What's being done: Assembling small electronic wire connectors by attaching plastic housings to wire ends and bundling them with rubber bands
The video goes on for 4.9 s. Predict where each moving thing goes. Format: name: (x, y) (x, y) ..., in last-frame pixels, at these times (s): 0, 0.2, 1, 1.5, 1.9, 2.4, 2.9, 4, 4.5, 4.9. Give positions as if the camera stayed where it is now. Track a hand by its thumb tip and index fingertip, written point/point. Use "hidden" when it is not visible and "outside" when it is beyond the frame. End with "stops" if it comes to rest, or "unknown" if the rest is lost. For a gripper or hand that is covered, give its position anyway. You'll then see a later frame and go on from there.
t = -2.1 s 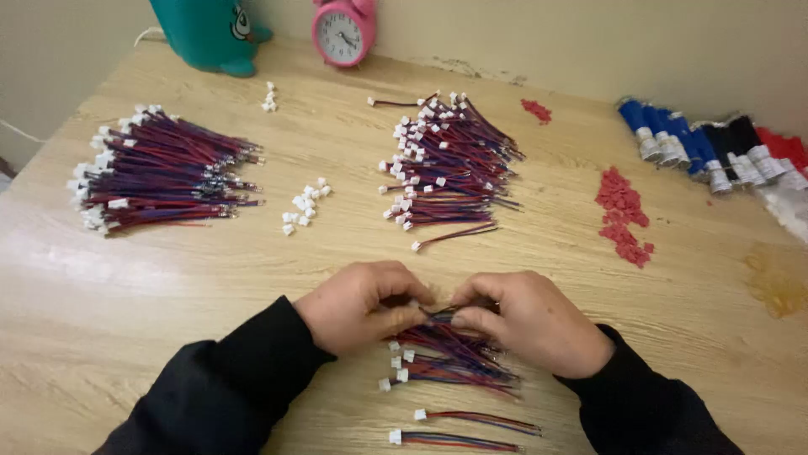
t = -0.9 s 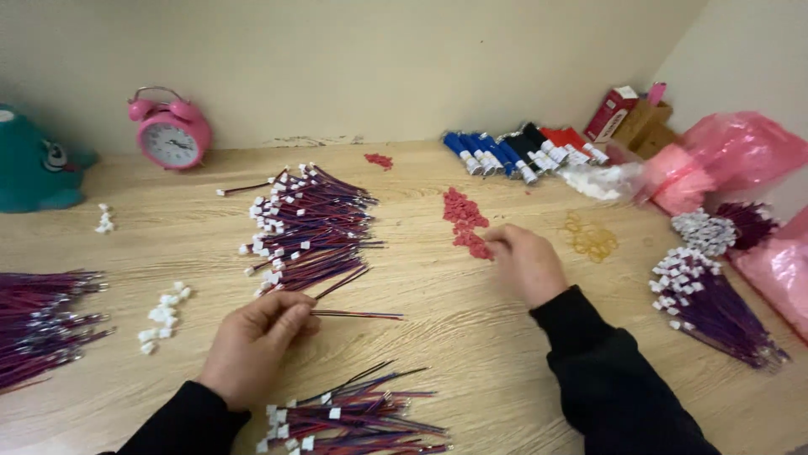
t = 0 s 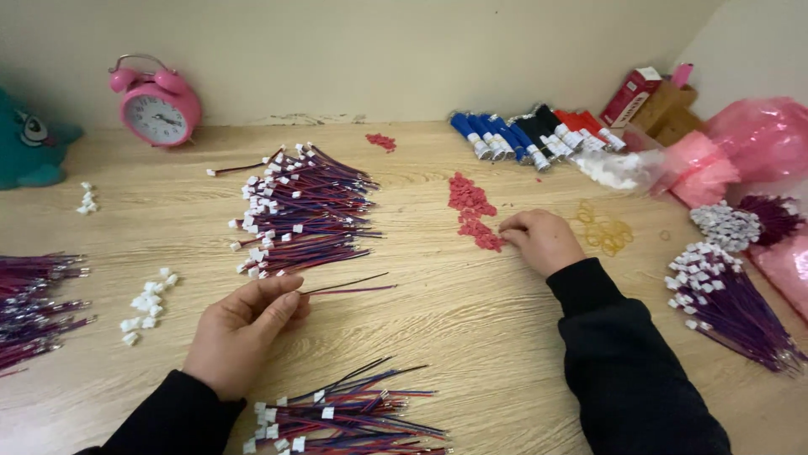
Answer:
colored wire lead with white connector: (335, 289) (337, 291) (338, 295) (338, 295) (338, 296) (338, 292) (304, 275) (311, 279) (313, 277) (305, 279)
tiny red plastic clip: hidden hidden hidden hidden (502, 242) (487, 214) (263, 285) (276, 288) stops
left hand: (293, 300)/(300, 283) (293, 303)/(299, 286) (297, 305)/(305, 293) (298, 303)/(304, 291) (299, 305)/(306, 293) (290, 289)/(301, 286) (284, 281)/(288, 267) (278, 287)/(269, 262) (275, 282)/(274, 261) (273, 280)/(284, 289)
right hand: (503, 234)/(502, 230) (505, 233)/(504, 236) (500, 242)/(507, 241) (513, 233)/(518, 237) (503, 242)/(507, 243) (491, 222)/(486, 211) (274, 288)/(265, 273) (273, 291)/(272, 281) (275, 291)/(276, 277) (268, 292)/(269, 280)

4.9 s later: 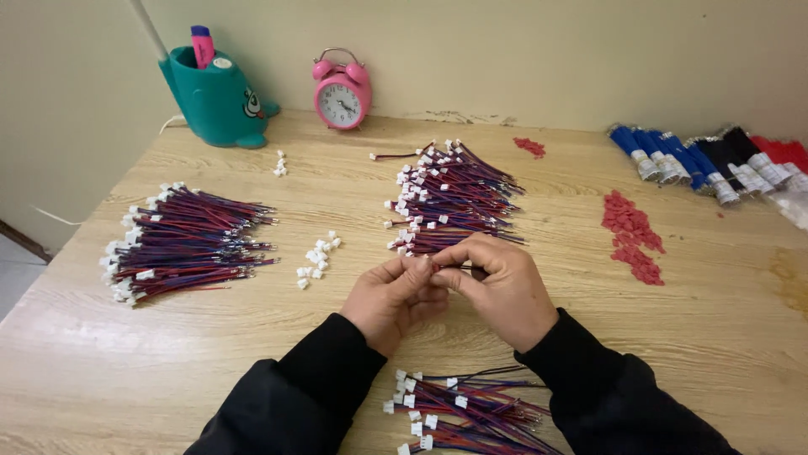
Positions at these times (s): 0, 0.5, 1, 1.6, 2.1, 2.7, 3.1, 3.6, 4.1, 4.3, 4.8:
colored wire lead with white connector: (460, 267) (458, 271) (453, 266) (452, 267) (455, 270) (456, 273) (457, 278) (457, 279) (453, 279) (457, 285) (454, 275)
left hand: (426, 261)/(431, 271) (426, 262)/(428, 274) (422, 261)/(423, 270) (418, 259)/(420, 273) (426, 267)/(427, 277) (429, 276)/(430, 287) (432, 282)/(433, 292) (433, 281)/(431, 289) (436, 282)/(433, 291) (441, 285)/(438, 293) (429, 267)/(428, 280)
right hand: (431, 271)/(433, 259) (431, 275)/(430, 266) (437, 271)/(431, 263) (431, 271)/(430, 261) (438, 272)/(434, 265) (439, 281)/(435, 272) (437, 286)/(435, 276) (441, 286)/(439, 275) (441, 287)/(436, 282) (442, 287)/(438, 281) (435, 282)/(430, 270)

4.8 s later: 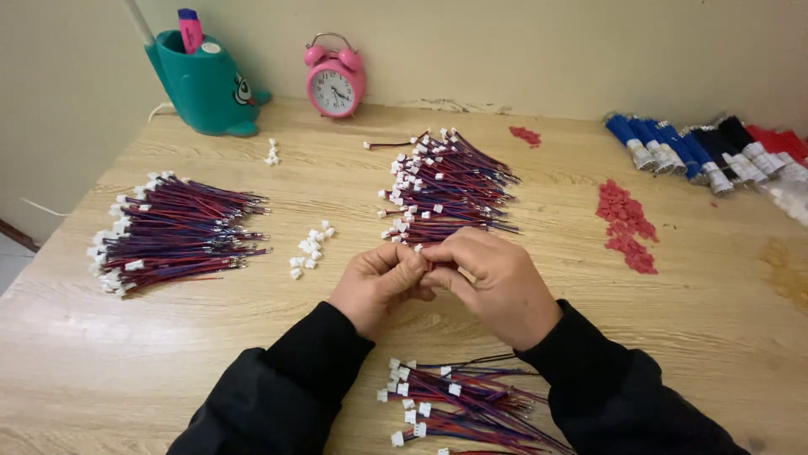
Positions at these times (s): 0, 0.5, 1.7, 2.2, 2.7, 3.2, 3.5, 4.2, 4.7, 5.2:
colored wire lead with white connector: (444, 264) (443, 268) (429, 267) (430, 268) (429, 271) (431, 269) (431, 271) (442, 288) (443, 288) (439, 282)
left hand: (420, 256)/(419, 270) (421, 263)/(420, 274) (425, 273)/(424, 265) (429, 274)/(425, 261) (429, 276)/(430, 266) (429, 272)/(430, 269) (429, 273)/(431, 272) (439, 293)/(444, 280) (441, 293)/(443, 281) (434, 286)/(437, 297)
right hand: (425, 272)/(420, 259) (428, 272)/(420, 265) (434, 271)/(422, 269) (433, 273)/(432, 269) (435, 276)/(438, 274) (434, 276)/(430, 270) (434, 275)/(432, 267) (455, 294)/(450, 282) (456, 294)/(450, 284) (443, 295)/(448, 279)

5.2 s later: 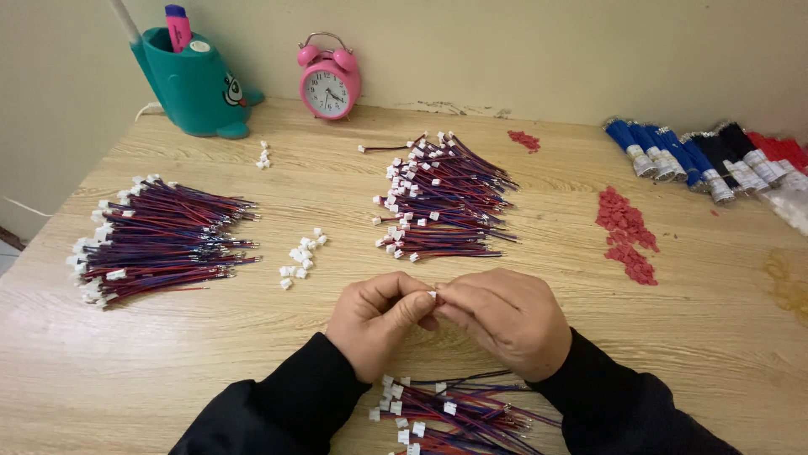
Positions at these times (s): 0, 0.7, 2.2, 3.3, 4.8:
colored wire lead with white connector: (436, 294) (434, 293) (432, 309) (449, 254) (455, 261)
left hand: (431, 298)/(434, 309) (425, 293)/(430, 307) (429, 315)/(431, 321) (419, 266)/(416, 269) (441, 380)/(462, 299)
right hand: (440, 309)/(446, 293) (435, 304)/(429, 296) (437, 316)/(442, 315) (444, 347)/(444, 334) (476, 340)/(478, 333)

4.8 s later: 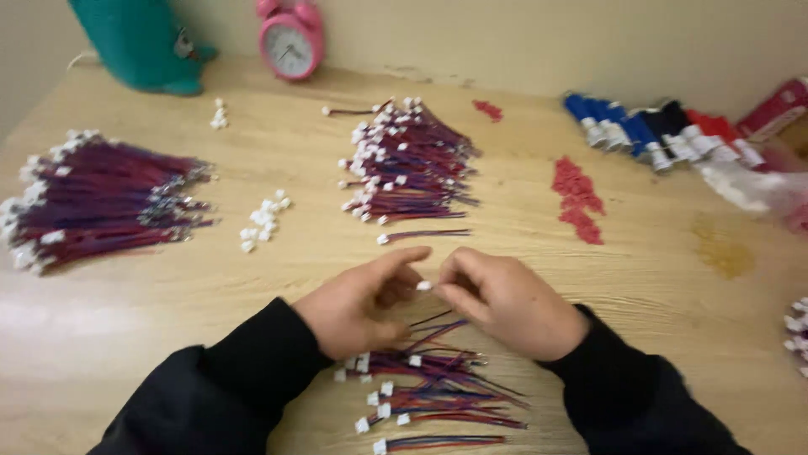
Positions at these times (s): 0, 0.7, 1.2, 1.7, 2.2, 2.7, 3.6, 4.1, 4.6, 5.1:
colored wire lead with white connector: (436, 288) (435, 261) (431, 267) (436, 263) (415, 247) (424, 245) (418, 250) (418, 247) (419, 248) (408, 250)
tiny red plastic clip: hidden hidden (593, 242) (608, 235) (421, 268) (399, 238) (390, 248) (391, 245) (392, 246) (396, 250)
left hand: (407, 333)/(428, 256) (390, 277)/(397, 268) (385, 274)/(398, 258) (392, 261)/(398, 253) (394, 254)/(393, 246) (384, 246)/(385, 234) (383, 247)/(382, 219) (386, 247)/(381, 214) (386, 251)/(382, 219) (393, 258)/(381, 208)
right hand: (441, 292)/(443, 287) (529, 216)/(522, 208) (594, 242)/(598, 236) (612, 238)/(615, 245) (426, 283)/(416, 266) (401, 243)/(394, 231) (388, 250)/(380, 235) (385, 250)/(383, 233) (389, 248)/(384, 237) (394, 248)/(394, 245)

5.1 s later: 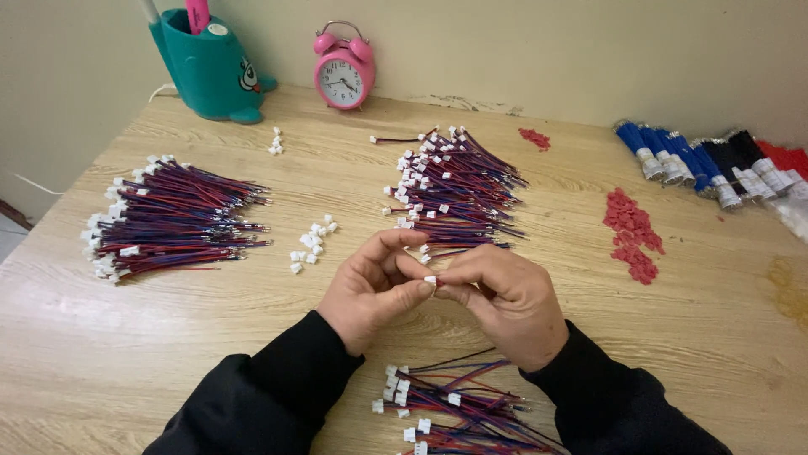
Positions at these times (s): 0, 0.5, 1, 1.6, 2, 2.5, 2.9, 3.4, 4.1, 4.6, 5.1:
colored wire lead with white connector: (449, 283) (451, 279) (457, 282) (454, 278) (453, 276) (455, 280) (455, 280) (456, 276) (452, 263) stops
colored wire lead with white connector: hidden hidden hidden hidden hidden hidden hidden hidden (475, 410) (482, 350) (473, 314)
left hand: (433, 289)/(423, 239) (420, 278)/(419, 244) (419, 279)/(418, 250) (421, 269)/(420, 242) (424, 268)/(423, 241) (424, 273)/(421, 243) (422, 270)/(419, 240) (426, 272)/(419, 235) (420, 256)/(412, 237) (457, 304)/(470, 299) (448, 319)/(456, 303)
right hand: (437, 282)/(437, 280) (431, 286)/(433, 281) (428, 287)/(431, 279) (437, 279)/(431, 266) (432, 279)/(432, 269) (441, 278)/(425, 268) (435, 278)/(423, 270) (440, 279)/(429, 270) (451, 391)/(464, 384) (475, 359)/(502, 365) (482, 319)/(486, 314)

